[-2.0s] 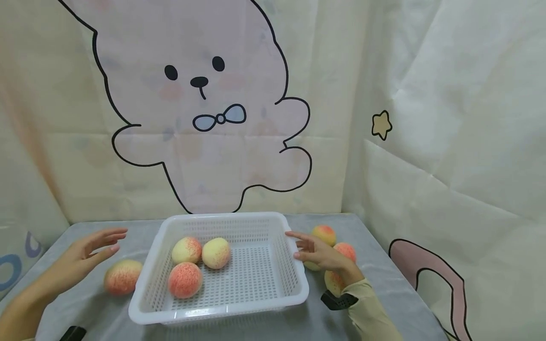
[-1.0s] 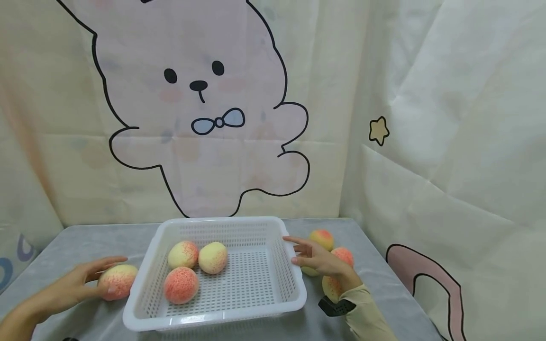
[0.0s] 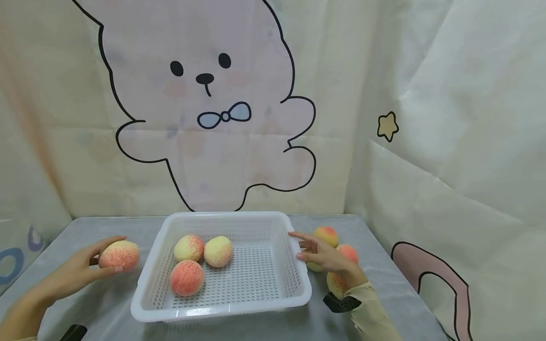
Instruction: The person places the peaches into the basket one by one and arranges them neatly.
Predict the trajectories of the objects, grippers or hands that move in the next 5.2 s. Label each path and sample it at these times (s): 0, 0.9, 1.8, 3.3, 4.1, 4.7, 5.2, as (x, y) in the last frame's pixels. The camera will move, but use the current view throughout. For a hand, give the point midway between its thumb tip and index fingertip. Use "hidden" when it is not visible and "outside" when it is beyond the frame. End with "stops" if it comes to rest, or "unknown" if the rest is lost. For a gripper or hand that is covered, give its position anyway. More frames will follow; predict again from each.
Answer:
pink and yellow peach: (119, 257) (145, 232) (175, 233) (198, 247) (209, 269) (208, 287) (213, 289)
left hand: (125, 254) (149, 231) (180, 232) (206, 245) (215, 270) (215, 290) (215, 288)

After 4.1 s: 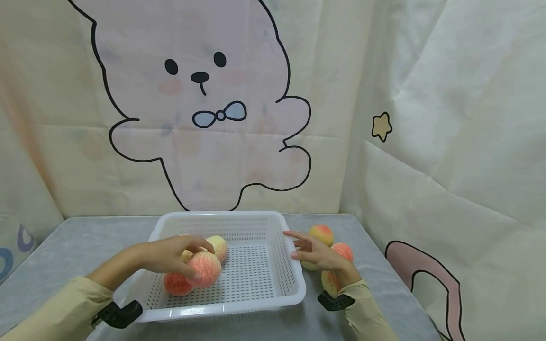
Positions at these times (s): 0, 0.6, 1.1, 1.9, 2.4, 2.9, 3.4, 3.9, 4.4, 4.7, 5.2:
pink and yellow peach: (204, 269) (203, 287) (208, 289) (215, 284) stops
mostly pink peach: (342, 254) (342, 254) (342, 254) (342, 254) (342, 254) (342, 254) (342, 254) (342, 254) (342, 254) (338, 256) (337, 239)
left hand: (210, 269) (210, 290) (210, 288) (184, 244) (157, 235) (157, 241) stops
right hand: (290, 245) (290, 245) (290, 246) (290, 247) (290, 246) (291, 246) (324, 234) (347, 246) (342, 252) (343, 249) (342, 232)

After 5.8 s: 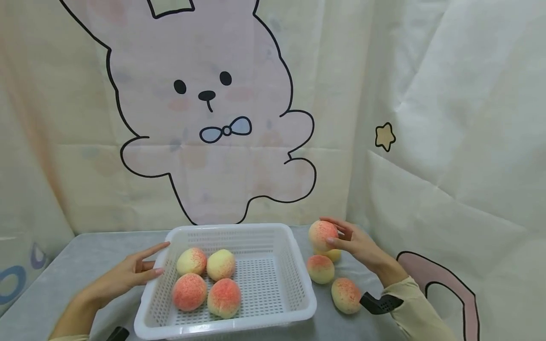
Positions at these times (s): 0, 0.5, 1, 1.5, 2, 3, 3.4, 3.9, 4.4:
mostly pink peach: (323, 236) (296, 227) (268, 218) (251, 226) (249, 245) (247, 262) stops
right hand: (328, 231) (300, 221) (271, 212) (254, 220) (250, 237) (243, 249) (246, 242) (251, 239) (256, 231)

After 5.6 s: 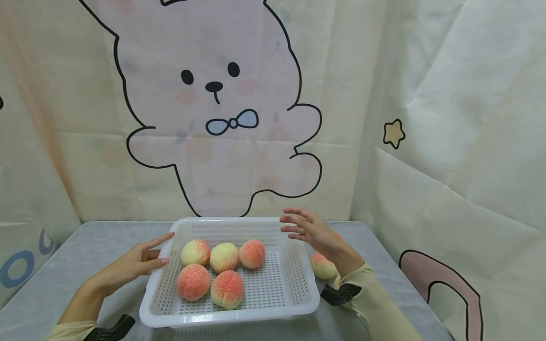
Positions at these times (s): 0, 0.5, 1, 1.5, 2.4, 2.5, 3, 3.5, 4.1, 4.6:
speckled pale peach: (350, 284) (350, 284) (350, 284) (350, 284) (349, 291) (350, 289) (349, 262) (321, 242) (283, 244) (260, 262)
right hand: (290, 215) (314, 225) (339, 245) (355, 271) (356, 284) (357, 281) (357, 255) (329, 236) (290, 237) (266, 255)

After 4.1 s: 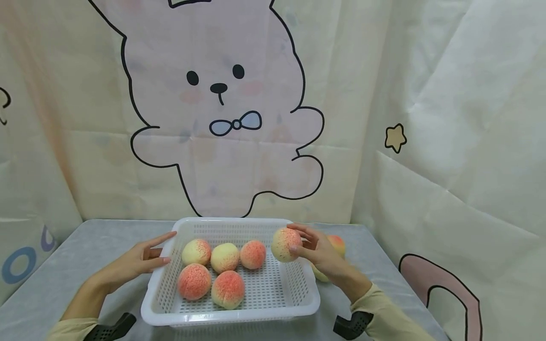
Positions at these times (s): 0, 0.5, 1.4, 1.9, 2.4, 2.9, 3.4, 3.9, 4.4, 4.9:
speckled pale peach: (287, 244) (264, 262) (257, 275) (252, 279) (252, 282) (248, 279) (245, 278) stops
right hand: (291, 239) (267, 255) (256, 271) (252, 275) (253, 278) (250, 274) (248, 274) (246, 274) (247, 271) (260, 258)

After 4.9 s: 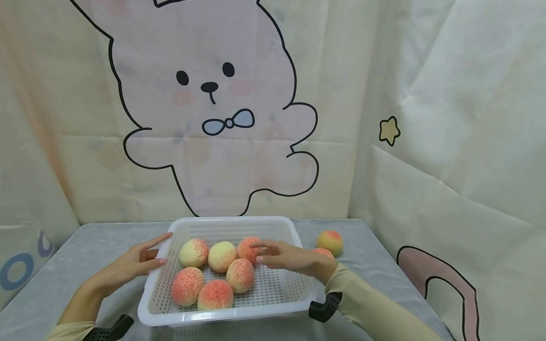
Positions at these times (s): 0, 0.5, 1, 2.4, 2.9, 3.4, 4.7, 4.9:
yellow peach with red blush: (330, 243) (330, 243) (330, 243) (330, 243) (330, 242) (330, 242) (311, 214) (302, 216)
right hand: (256, 256) (275, 240) (303, 228) (338, 228) (335, 236) (335, 238) (318, 209) (309, 211)

